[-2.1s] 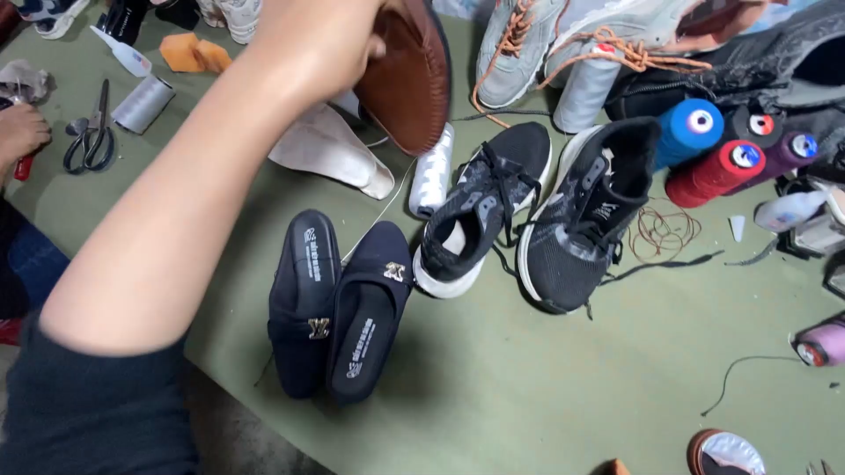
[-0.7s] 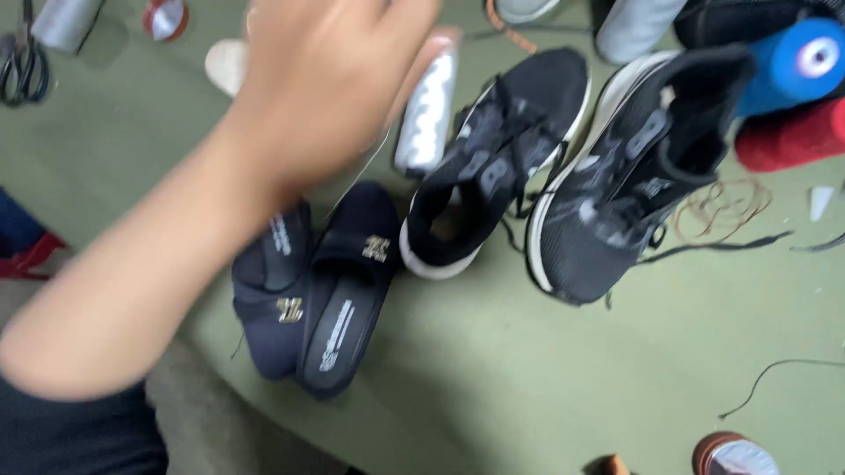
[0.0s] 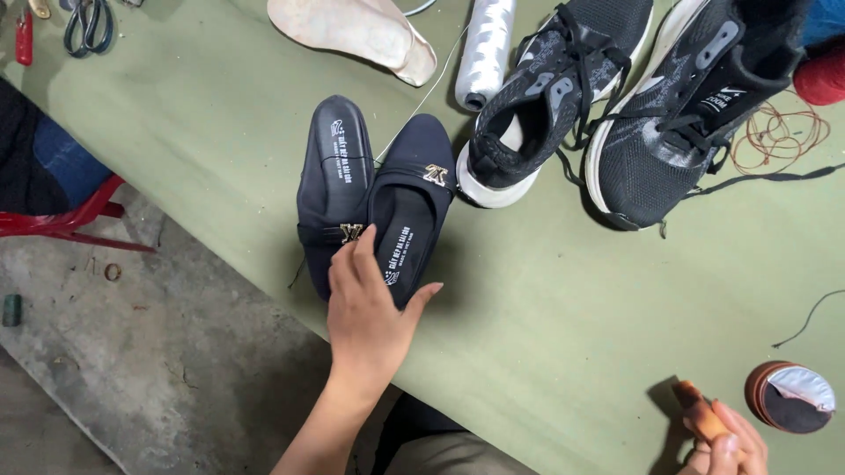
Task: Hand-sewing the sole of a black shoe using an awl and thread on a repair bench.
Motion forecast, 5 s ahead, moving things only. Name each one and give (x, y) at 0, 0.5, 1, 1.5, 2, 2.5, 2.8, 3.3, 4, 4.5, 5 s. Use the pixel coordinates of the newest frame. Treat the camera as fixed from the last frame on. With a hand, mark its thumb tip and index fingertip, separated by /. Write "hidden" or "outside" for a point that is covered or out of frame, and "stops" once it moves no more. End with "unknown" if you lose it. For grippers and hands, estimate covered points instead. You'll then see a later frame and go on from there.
navy wedge mule with gold buckle: (411, 205) (396, 244) (560, 259) (609, 281) (665, 311) (669, 324) (669, 325) (710, 336) (724, 358) (696, 315) (746, 325)
orange polishing sponge: (702, 414) (659, 394) (668, 375) (722, 405) outside (799, 411) outside outside stops
round shoe polish tin: (792, 397) (792, 397) (792, 397) (792, 397) (792, 397) (786, 392) outside outside stops
left hand: (437, 282)/(368, 230) (358, 323)/(341, 273) (497, 345)/(499, 291) (551, 357)/(569, 323) (611, 379)/(611, 335) (623, 426)/(598, 317) (607, 441)/(577, 324) outside/(667, 412) (637, 440)/(606, 365) (644, 411)/(627, 364) (649, 454)/(643, 373)
right hand: (728, 438)/(716, 409) (675, 412)/(674, 382) (710, 408)/(683, 360) (757, 435)/(768, 405) outside (752, 405)/(826, 419) (822, 378)/outside (674, 402)/(699, 348) (726, 445)/(657, 350) (703, 439)/(693, 413) (689, 438)/(712, 403)

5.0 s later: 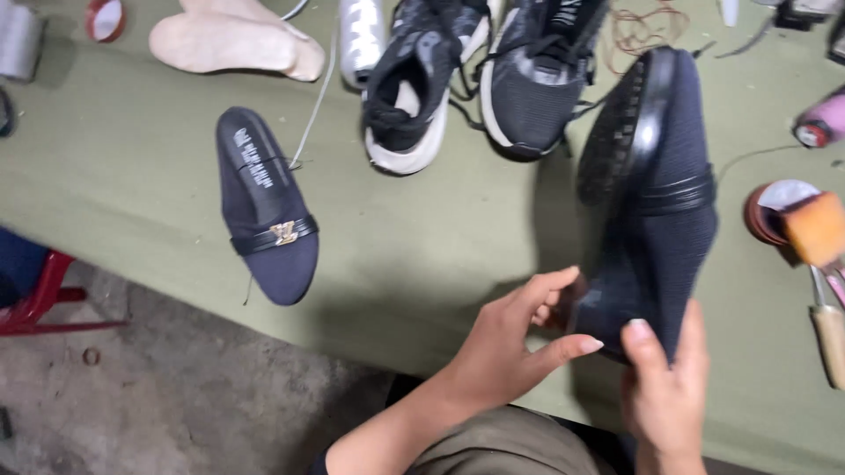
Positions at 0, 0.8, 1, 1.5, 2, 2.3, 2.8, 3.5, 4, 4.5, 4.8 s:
navy wedge mule with gold buckle: (650, 205) (710, 133) (710, 132) (717, 139) stops
navy wedge mule with gold buckle: (267, 205) (298, 200) (300, 198) (446, 282) (515, 282) (526, 259) (533, 265) (527, 283) (525, 279) (532, 288) (525, 287)
length of black thread: (248, 290) (248, 290) (248, 290) (361, 243) (407, 249) (414, 252) (425, 253) (396, 247) (379, 243) (491, 221) (467, 188)
left hand: (589, 340)/(572, 273) (279, 231)/(220, 213) (278, 211)/(271, 235) (428, 267)/(436, 244) (480, 273)/(474, 289) (502, 289)/(509, 281) (515, 287)/(524, 280) (519, 248)/(530, 234) (509, 249)/(519, 235) (455, 188)/(453, 209) (374, 50)/(379, 64)
right hand: (636, 323)/(651, 287) (689, 203)/(717, 172) (674, 216)/(710, 172) (568, 327)/(594, 294) (583, 320)/(616, 286) (540, 296)/(582, 268) (563, 286)/(561, 289) (552, 273)/(581, 258) (543, 269)/(555, 277) (561, 273)/(570, 283) (557, 274)/(564, 281)

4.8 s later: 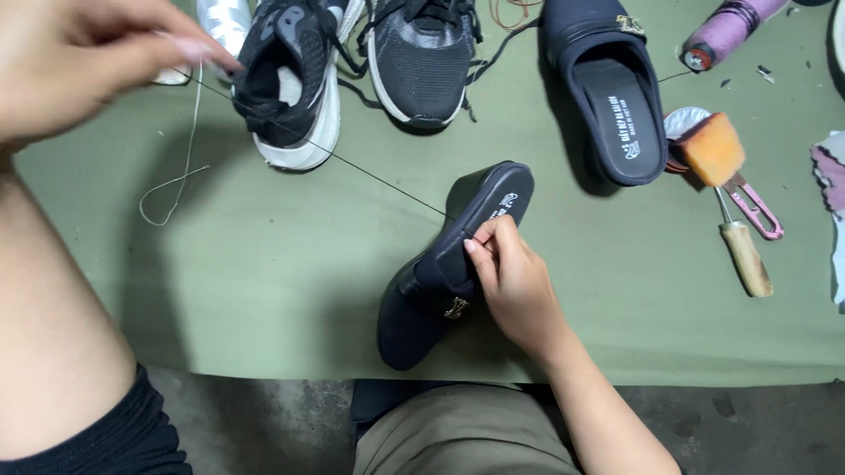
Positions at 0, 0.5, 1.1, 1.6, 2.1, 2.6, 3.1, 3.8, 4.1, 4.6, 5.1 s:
navy wedge mule with gold buckle: (452, 264) (440, 248) (445, 241) (438, 248) (438, 248) (438, 248) (445, 241) (440, 255) (442, 248) (440, 239) (439, 240)
orange polishing sponge: (712, 148) (712, 148) (712, 148) (710, 129) (813, 52) (778, 75) stops
round shoe polish tin: (685, 136) (685, 136) (685, 136) (693, 120) (781, 52) (759, 68) stops
wooden-handled awl: (741, 245) (741, 245) (741, 245) (741, 245) (741, 245) (723, 235) (535, 251) (555, 313) (538, 325) (562, 328) (510, 254)
length of black thread: (370, 174) (356, 173) (356, 173) (356, 173) (356, 173) (356, 173) (356, 173) (394, 192) (392, 189) (369, 176) (369, 176)
left hand: (202, 38)/(217, 54) (436, 269)/(411, 237) (453, 276)/(445, 243) (425, 260)/(410, 231) (407, 249)/(390, 219) (374, 250)/(358, 227) (411, 244)/(404, 240) (442, 269)/(453, 269) (419, 230)/(426, 232) (434, 217)/(423, 215) (435, 210)/(431, 217)
right hand: (474, 245)/(482, 251) (491, 308)/(489, 319) (729, 214)/(790, 170) (668, 149)/(759, 69) (734, 85)/outside (719, 256)/(745, 249) (503, 255)/(507, 259) (524, 310)/(512, 296) (505, 323)/(492, 316) (541, 344)/(519, 295) (522, 280)/(510, 243)

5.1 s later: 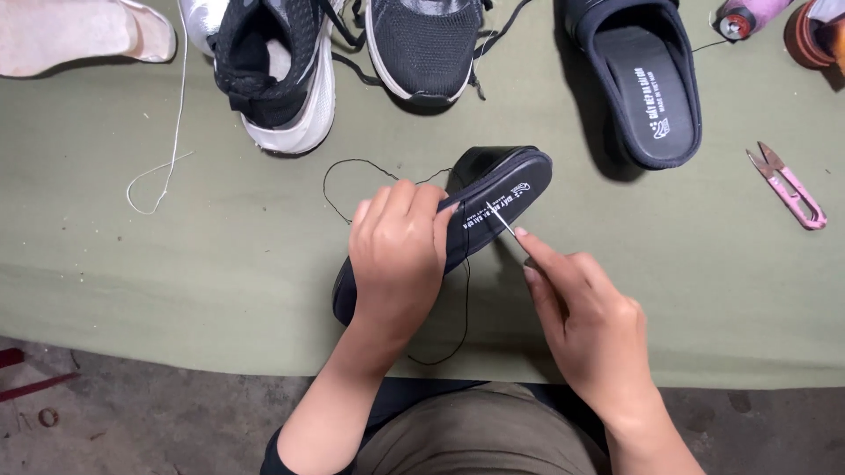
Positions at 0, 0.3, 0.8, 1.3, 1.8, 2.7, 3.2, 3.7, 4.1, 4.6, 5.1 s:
wooden-handled awl: (526, 248) (516, 241) (532, 248) (532, 248) (540, 239) (536, 216) (531, 205) stops
right hand: (537, 276)/(524, 236) (529, 261)/(517, 224) (576, 275)/(511, 229) (563, 264)/(509, 229) (572, 266)/(517, 227) (591, 246)/(518, 211) (601, 231)/(521, 208) (604, 227)/(532, 213) (596, 222)/(542, 224) (598, 220)/(540, 217) (606, 224)/(533, 212)

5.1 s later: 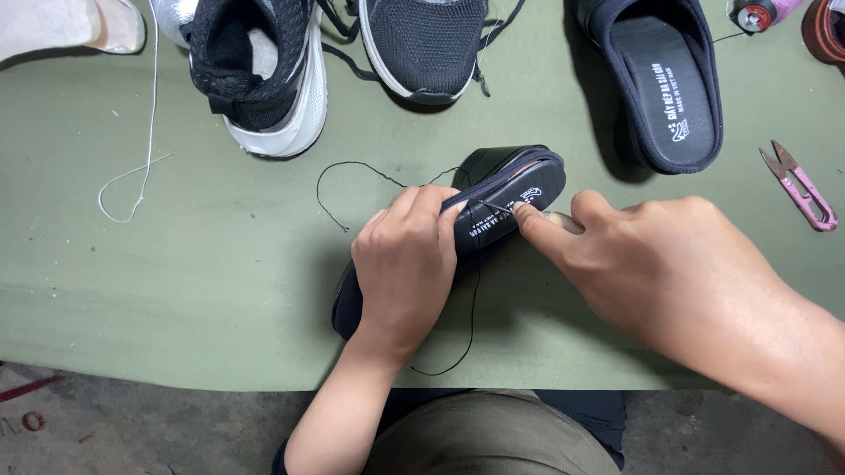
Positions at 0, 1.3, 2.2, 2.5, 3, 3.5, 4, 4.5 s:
navy wedge mule with gold buckle: (452, 237) (457, 244) (448, 231) (449, 230) (449, 228) (445, 224) (450, 224) (472, 258)
wooden-handled awl: (560, 223) (566, 273) (511, 250) (502, 246) (509, 237) (481, 210) (485, 206) (542, 266)
left hand: (451, 201)/(453, 201) (476, 223)/(478, 243) (436, 197)/(440, 196) (436, 197)/(436, 200) (438, 195)/(439, 198) (436, 189)/(433, 201) (437, 190)/(438, 196) (481, 238)/(488, 234)
right hand: (628, 233)/(549, 219) (584, 287)/(542, 245) (514, 247)/(495, 225) (516, 258)/(489, 222) (522, 249)/(494, 222) (499, 234)/(508, 237) (506, 239)/(502, 223) (553, 285)/(540, 251)

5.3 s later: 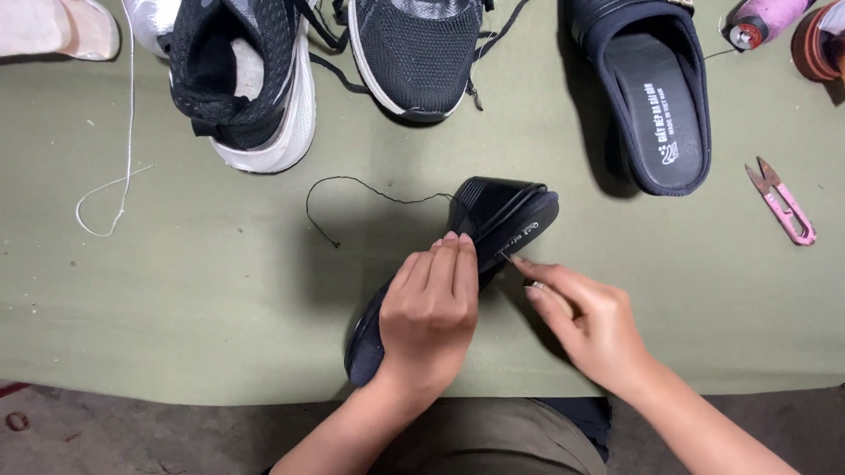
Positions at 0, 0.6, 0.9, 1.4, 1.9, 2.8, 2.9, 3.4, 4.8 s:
navy wedge mule with gold buckle: (452, 270) (452, 268) (452, 263) (455, 258) (453, 248) (450, 242) (451, 246) (450, 241) (470, 270)
wooden-handled awl: (541, 290) (530, 279) (533, 273) (533, 259) (525, 251) (514, 250) (518, 259) (519, 248) (534, 266)
length of black thread: (362, 183) (362, 183) (362, 183) (362, 183) (362, 183) (362, 183) (362, 183) (362, 183) (341, 179)
left hand: (457, 240)/(464, 245) (448, 235)/(458, 235) (444, 235)/(458, 236) (450, 224)/(454, 233) (436, 215)/(445, 230) (460, 233)/(438, 221) (459, 229)/(439, 219) (455, 227)/(439, 218) (475, 225)/(459, 220)
right hand: (535, 291)/(517, 267) (526, 282)/(509, 261) (526, 276)/(508, 255) (524, 272)/(515, 245) (518, 265)/(506, 247) (521, 252)/(499, 238) (512, 271)/(503, 239) (542, 246)/(503, 234) (530, 280)/(525, 254)

